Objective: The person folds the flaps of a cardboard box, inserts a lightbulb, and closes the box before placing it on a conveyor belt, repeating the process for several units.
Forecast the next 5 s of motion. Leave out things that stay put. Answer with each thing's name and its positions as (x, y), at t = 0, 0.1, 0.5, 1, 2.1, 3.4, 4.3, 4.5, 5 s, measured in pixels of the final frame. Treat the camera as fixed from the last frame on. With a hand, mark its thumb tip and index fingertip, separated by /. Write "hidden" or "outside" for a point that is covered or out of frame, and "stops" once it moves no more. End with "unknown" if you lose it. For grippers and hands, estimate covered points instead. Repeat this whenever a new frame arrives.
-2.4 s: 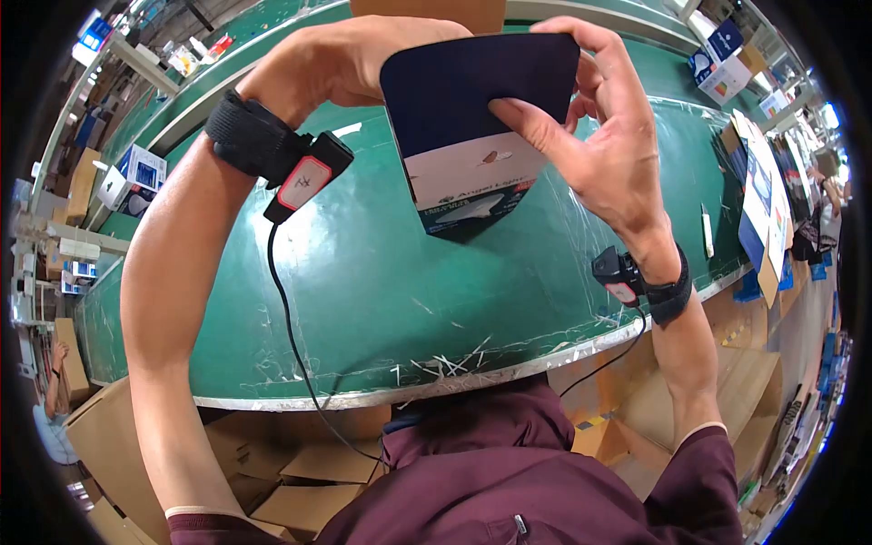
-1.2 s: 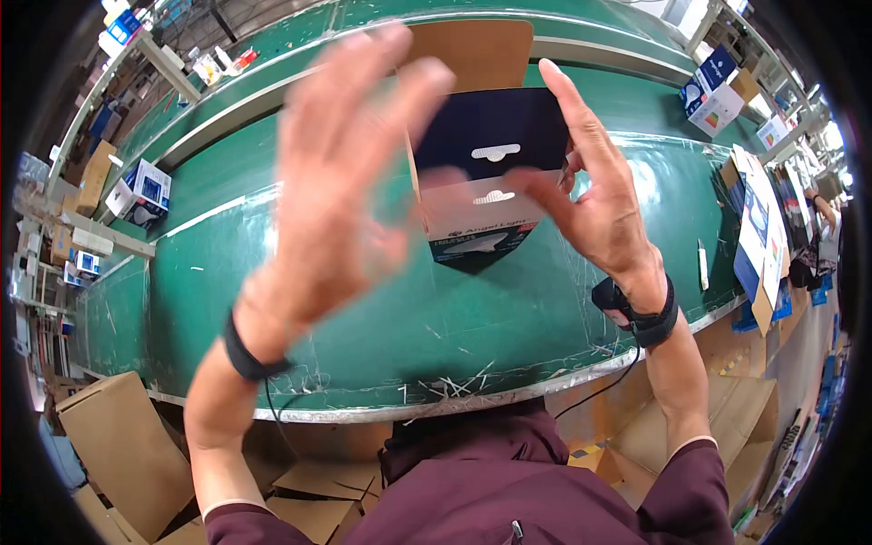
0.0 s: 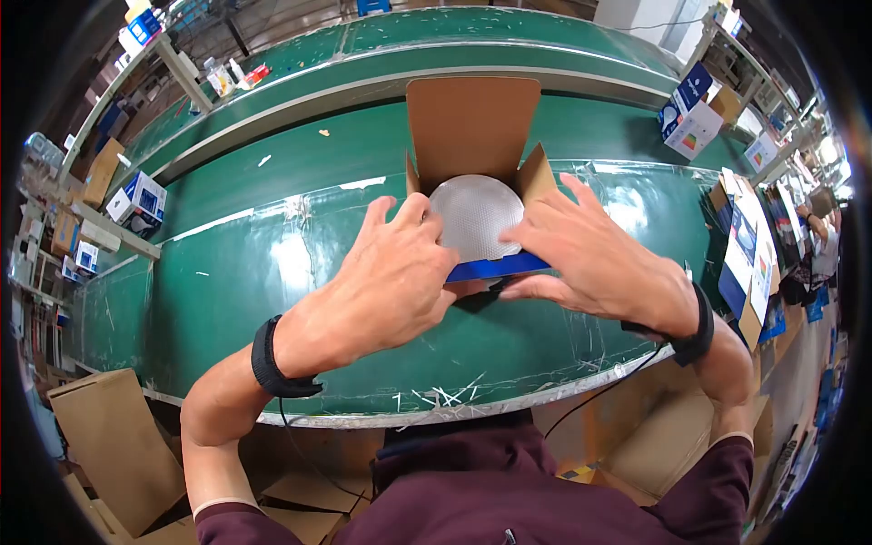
blue and white lightbulb box: (477, 232) (477, 233) (490, 230) (471, 229) (473, 221) (478, 236) (476, 218) (472, 214) (476, 221)
left hand: (446, 288)/(444, 271) (456, 284)/(456, 270) (460, 279)/(451, 214) (462, 278)/(477, 254) (464, 280)/(472, 248) (471, 296)/(480, 262) (434, 224)/(423, 194) (392, 209)/(416, 194) (444, 280)/(438, 241)
right hand: (517, 279)/(523, 256) (518, 277)/(536, 258) (525, 260)/(526, 259) (567, 216)/(550, 180) (492, 259)/(465, 210) (526, 318)/(500, 272) (511, 225)/(521, 186) stops

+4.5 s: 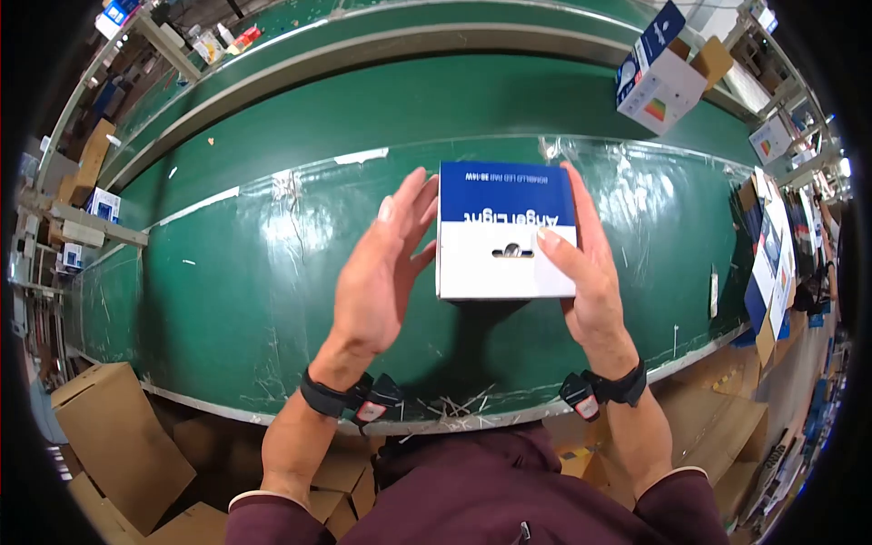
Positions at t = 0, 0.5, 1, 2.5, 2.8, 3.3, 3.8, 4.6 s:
blue and white lightbulb box: (507, 230) (506, 229) (504, 227) (396, 173) (234, 147) (199, 122) (112, 191) (112, 191)
blue and white lightbulb box: (661, 84) (661, 84) (661, 84) (661, 84) (661, 84) (584, 59) (552, 235) (555, 242)
left hand: (395, 205)/(426, 180) (459, 297)/(454, 248) (440, 257)/(437, 188) (420, 228)/(439, 96) (223, 172)/(225, 89) (224, 118)/(199, 50) (651, 167)/(619, 199) (617, 224)/(601, 206)
right hand: (549, 235)/(563, 172) (549, 232)/(561, 173) (550, 230)/(563, 173) (681, 160)/(670, 136) (698, 93)/(713, 44) (658, 29)/(648, 9) (666, 226)/(682, 187) (626, 236)/(653, 193)

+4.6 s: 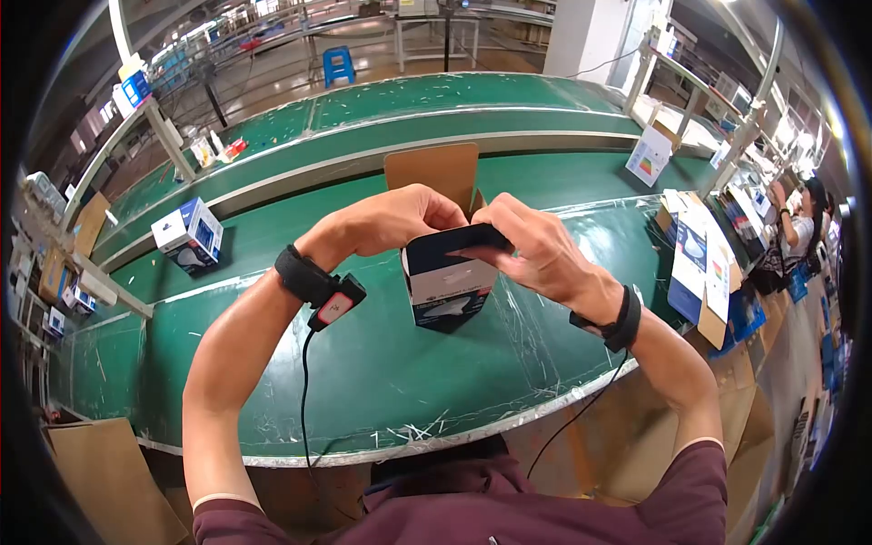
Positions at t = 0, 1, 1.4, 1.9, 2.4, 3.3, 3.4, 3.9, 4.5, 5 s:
blue and white lightbulb box: (448, 277) (449, 274) (478, 269) (457, 276) (446, 287) (431, 287) stops
left hand: (465, 250)/(466, 248) (460, 257)/(453, 257) (275, 201)/(273, 203) (438, 302)/(435, 219) (438, 324)/(433, 310) (432, 343)/(450, 288) (429, 343)/(449, 291) (423, 339)/(432, 274) (419, 335)/(387, 294) (409, 325)/(422, 309)
right hand: (475, 256)/(478, 228) (476, 263)/(480, 199) (482, 252)/(485, 208) (448, 298)/(465, 214) (478, 314)/(481, 311) (453, 253)/(448, 232) (478, 231)/(450, 231) (440, 262)/(422, 247) (452, 313)/(430, 299) (468, 345)/(447, 316)

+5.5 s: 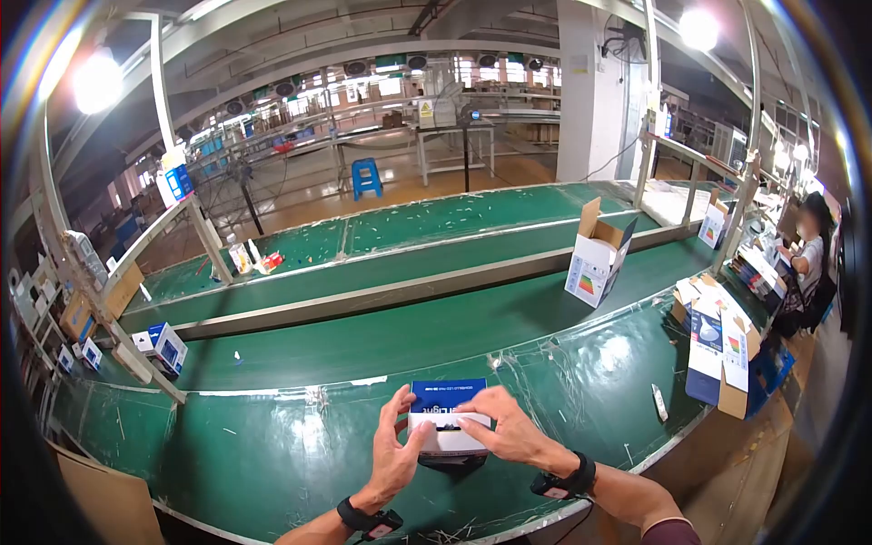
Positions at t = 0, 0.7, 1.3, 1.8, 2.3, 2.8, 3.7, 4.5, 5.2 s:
blue and white lightbulb box: (451, 422) (427, 401) (328, 340) (313, 333) (320, 358) stops
blue and white lightbulb box: (595, 266) (595, 266) (595, 266) (504, 236) (564, 348) (558, 399) (542, 396) (586, 405) (553, 407)
left hand: (428, 425)/(406, 391) (470, 403)/(448, 353) (332, 323)/(325, 296) (328, 306)/(310, 287) (507, 328)/(522, 303) (528, 355)/(536, 361) (502, 353)/(520, 341) (470, 342)/(473, 334) (501, 405)/(503, 345)
right hand: (463, 432)/(457, 410) (493, 361)/(471, 354) (613, 277)/(625, 236) (582, 243)/(580, 227) (535, 351)/(532, 336) (545, 364)/(537, 352) (526, 374)/(510, 337) (533, 382)/(535, 357) (502, 354)/(504, 349)

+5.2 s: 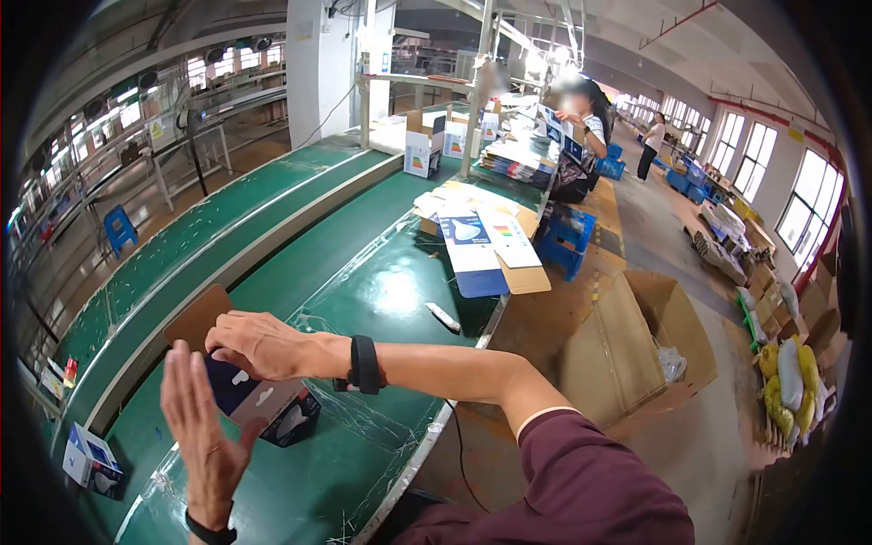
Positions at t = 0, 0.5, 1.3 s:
left hand: (244, 410)/(195, 356) (260, 421)/(250, 392) (247, 435)/(248, 425)
right hand: (223, 360)/(223, 354) (286, 405)/(274, 385) (283, 405)/(257, 386)

